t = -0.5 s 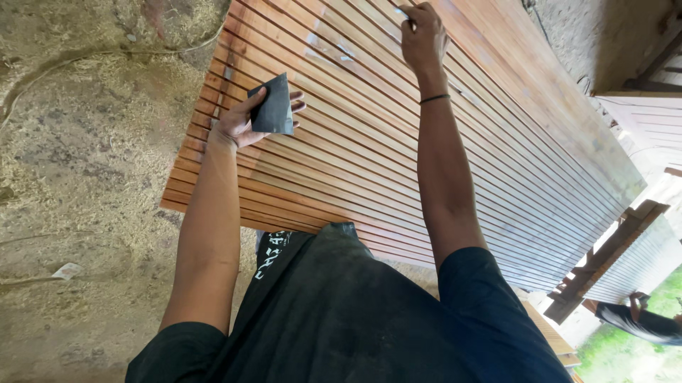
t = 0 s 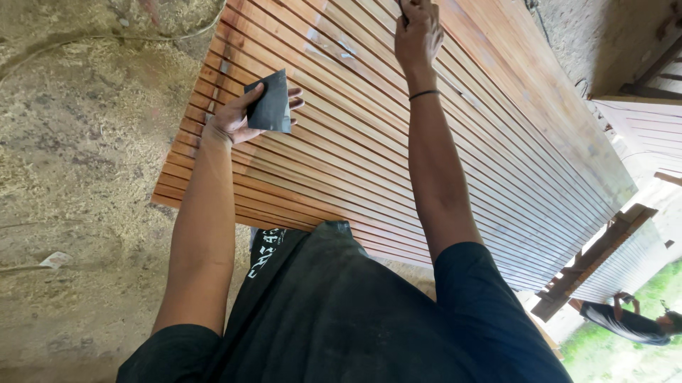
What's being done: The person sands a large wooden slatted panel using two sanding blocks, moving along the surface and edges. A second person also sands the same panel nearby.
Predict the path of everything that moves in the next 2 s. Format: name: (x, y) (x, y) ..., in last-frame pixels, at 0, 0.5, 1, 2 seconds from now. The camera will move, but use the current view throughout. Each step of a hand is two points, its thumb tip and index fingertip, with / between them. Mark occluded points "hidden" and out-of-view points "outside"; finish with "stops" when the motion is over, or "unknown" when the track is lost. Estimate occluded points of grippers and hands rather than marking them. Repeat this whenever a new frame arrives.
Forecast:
dark gray square sanding sheet: (270, 102) (270, 103) (272, 101) (351, 195)
small thin dark sanding piece: (403, 13) (413, 1) (422, 10) (381, 230)
left hand: (258, 83)/(287, 80) (259, 83)/(289, 80) (262, 80)/(292, 74) (339, 185)/(353, 184)
right hand: (400, 16)/(402, 2) (415, 3)/outside (425, 17)/outside (385, 240)/(380, 221)

